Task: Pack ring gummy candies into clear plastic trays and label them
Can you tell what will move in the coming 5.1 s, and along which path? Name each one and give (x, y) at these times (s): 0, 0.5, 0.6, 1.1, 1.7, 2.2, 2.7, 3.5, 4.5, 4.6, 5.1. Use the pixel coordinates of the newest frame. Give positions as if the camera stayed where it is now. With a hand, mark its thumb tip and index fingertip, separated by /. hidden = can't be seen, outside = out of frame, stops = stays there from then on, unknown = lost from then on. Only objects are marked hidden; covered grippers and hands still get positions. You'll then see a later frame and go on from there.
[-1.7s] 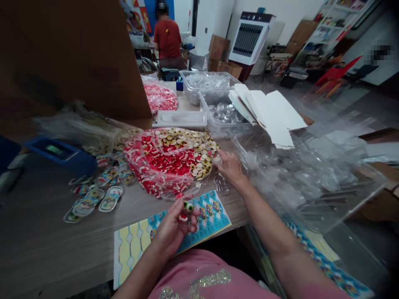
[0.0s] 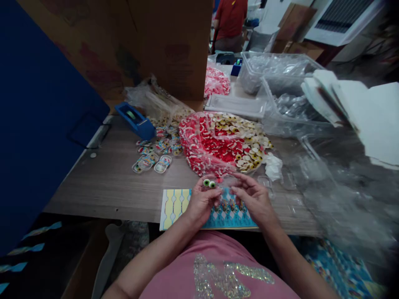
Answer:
clear plastic tray with green-eye and mouth gummies: (209, 186) (213, 188) (213, 189) (215, 186) (214, 189) (172, 183) (176, 186) (185, 195) (213, 188) (223, 184) (246, 174)
clear plastic lid: (229, 182) (217, 186) (214, 187) (215, 186) (214, 189) (172, 183) (176, 186) (185, 195) (213, 188) (223, 184) (246, 174)
blue sticker label: (192, 201) (192, 201) (192, 201) (192, 201) (192, 201) (192, 201) (192, 201) (196, 205) (220, 163) (227, 161) (260, 149)
left hand: (223, 191)/(213, 178) (206, 173)/(216, 177) (207, 174)/(219, 178) (222, 190)/(221, 185) (216, 194)/(214, 193) (174, 186)/(173, 185) (177, 187)/(176, 187) (184, 197)/(185, 194) (218, 194)/(217, 192) (230, 192)/(230, 188) (246, 178)/(242, 182)
right hand: (233, 186)/(233, 173) (220, 192)/(221, 177) (218, 191)/(217, 177) (222, 185)/(217, 176) (219, 187)/(217, 183) (193, 194)/(191, 188) (197, 192)/(192, 186) (205, 193)/(200, 190) (226, 176)/(227, 161) (231, 172)/(231, 160) (263, 161)/(256, 158)

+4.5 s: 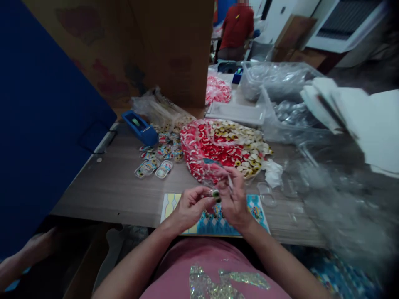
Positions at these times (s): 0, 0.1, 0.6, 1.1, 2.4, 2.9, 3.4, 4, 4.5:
clear plastic tray with green-eye and mouth gummies: (213, 194) (222, 190) (244, 182) (240, 180) (228, 183) (224, 183) (222, 183) (224, 186) (227, 188)
clear plastic lid: (213, 194) (222, 190) (244, 182) (240, 180) (228, 183) (224, 183) (222, 183) (224, 186) (227, 188)
blue sticker label: (219, 169) (226, 168) (259, 157) (257, 168) (230, 181) (225, 183) (222, 185) (225, 188) (229, 188)
left hand: (216, 200)/(216, 199) (228, 198)/(228, 195) (244, 186)/(240, 189) (241, 179)/(237, 187) (229, 181)/(228, 184) (226, 183)/(224, 186) (224, 182)/(221, 187) (224, 183)/(221, 189) (228, 189)/(226, 195)
right hand: (225, 182)/(226, 168) (230, 179)/(230, 167) (261, 169)/(255, 165) (259, 167)/(253, 165) (243, 203)/(232, 201) (238, 202)/(227, 202) (235, 201)/(223, 202) (234, 203)/(225, 202) (235, 190)/(229, 187)

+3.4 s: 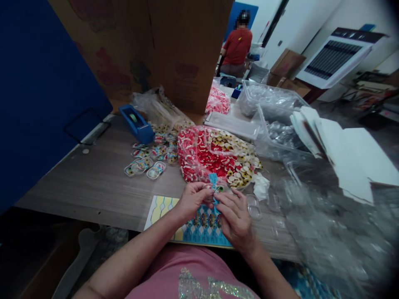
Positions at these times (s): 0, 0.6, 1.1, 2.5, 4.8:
clear plastic tray with green-eye and mouth gummies: (214, 191) (216, 194) (219, 197) (215, 199) hidden
clear plastic lid: (214, 191) (216, 194) (219, 197) (215, 199) hidden
left hand: (217, 190)/(213, 195) (217, 191)/(213, 196) (220, 198)/(217, 203) (216, 204)/(211, 205) unknown
right hand: (225, 211)/(214, 210) (223, 212)/(216, 211) (226, 199)/(221, 196) (216, 202)/(217, 204) (256, 201)/(253, 204)

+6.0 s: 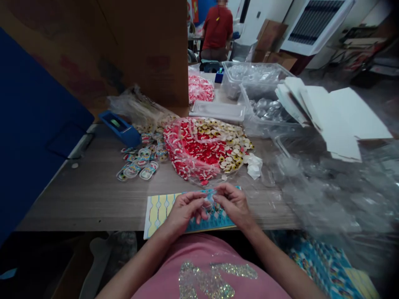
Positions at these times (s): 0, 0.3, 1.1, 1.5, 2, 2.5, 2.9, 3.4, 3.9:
clear plastic tray: (209, 197) (198, 197) (192, 196) (202, 196) (201, 197) (197, 205) (200, 207) (204, 199) (199, 187)
red and white mouth gummy: hidden hidden hidden hidden (205, 188) (199, 196) (201, 197) (204, 190) (200, 180)
yellow eyes gummy: hidden hidden hidden hidden hidden hidden (223, 164) (223, 164) (201, 193)
left hand: (209, 204)/(210, 199) (200, 195)/(201, 189) (185, 178)/(200, 182) (199, 181)/(216, 201) (205, 185)/(209, 188) (197, 190)/(204, 189) (198, 190)/(207, 190) (198, 183)/(209, 183) (194, 175)/(204, 171)
right hand: (213, 199)/(212, 198) (203, 191)/(207, 195) (208, 184)/(206, 188) (207, 187)/(204, 190) (227, 167)/(223, 167) (224, 161)/(223, 159) (228, 165)/(226, 166) (223, 164)/(222, 164) (206, 191)/(201, 186)

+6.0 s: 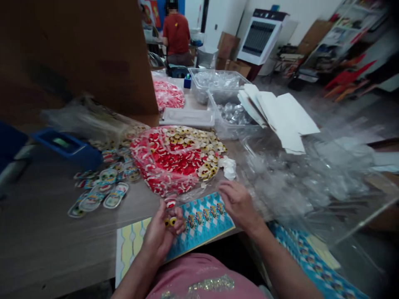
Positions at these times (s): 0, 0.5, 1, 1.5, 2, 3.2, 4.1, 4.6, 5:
clear plastic tray: (170, 213) (180, 211) (194, 211) (182, 213) (185, 212) (178, 215) (158, 206) (154, 215) (166, 223)
red and white mouth gummy: (170, 204) (181, 202) (195, 201) (183, 204) (184, 202) (182, 217) (160, 201) (155, 212) (167, 220)
yellow eyes gummy: (170, 222) (179, 218) (193, 219) (182, 221) (184, 219) hidden hidden hidden hidden
clear plastic lid: hidden hidden (239, 180) (240, 177) (190, 203) (178, 215) (158, 206) (154, 215) (166, 223)
left hand: (168, 199)/(178, 201) (178, 197)/(185, 203) (193, 196)/(199, 197) (181, 198)/(186, 198) (177, 194)/(191, 198) (179, 218)/(180, 217) (160, 208)/(160, 205) (155, 217)/(157, 216) (164, 227)/(166, 225)
right hand: (223, 193)/(218, 193) (254, 198)/(247, 195) (240, 188)/(233, 187) (243, 181)/(240, 182) (195, 200)/(191, 202) (182, 209)/(180, 196) (181, 210)/(178, 215) (180, 210)/(176, 208) (180, 211)/(177, 214)

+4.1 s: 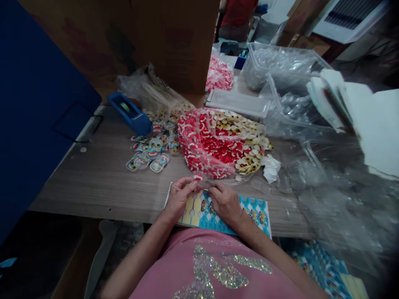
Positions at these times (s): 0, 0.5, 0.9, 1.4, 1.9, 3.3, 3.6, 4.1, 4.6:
clear plastic tray: (196, 182) (193, 189) (202, 198) (201, 199) (198, 193) (218, 186) (218, 186) (216, 186) (216, 190)
red and white mouth gummy: (198, 178) (194, 186) (203, 197) (202, 198) (201, 189) hidden hidden hidden hidden
clear plastic lid: (196, 182) (193, 189) (202, 198) (201, 199) (198, 193) (218, 186) (218, 186) (216, 186) (216, 190)
blue sticker label: (204, 205) (204, 205) (207, 212) (207, 213) (270, 204) (221, 193) (220, 194) (216, 190) (217, 187)
left hand: (198, 184)/(196, 182) (194, 190)/(195, 190) (200, 201)/(201, 201) (199, 201)/(200, 200) (204, 194)/(201, 193) (221, 187)/(218, 190) (221, 187)/(216, 191) (217, 189)/(213, 191) (217, 197)/(216, 201)
right hand: (213, 193)/(208, 195) (211, 192)/(207, 188) (213, 193)/(209, 194) (212, 204)/(208, 204) (259, 202)/(260, 196) (226, 188)/(224, 188) (224, 188)/(224, 191) (220, 189)/(223, 178) (224, 192)/(215, 190)

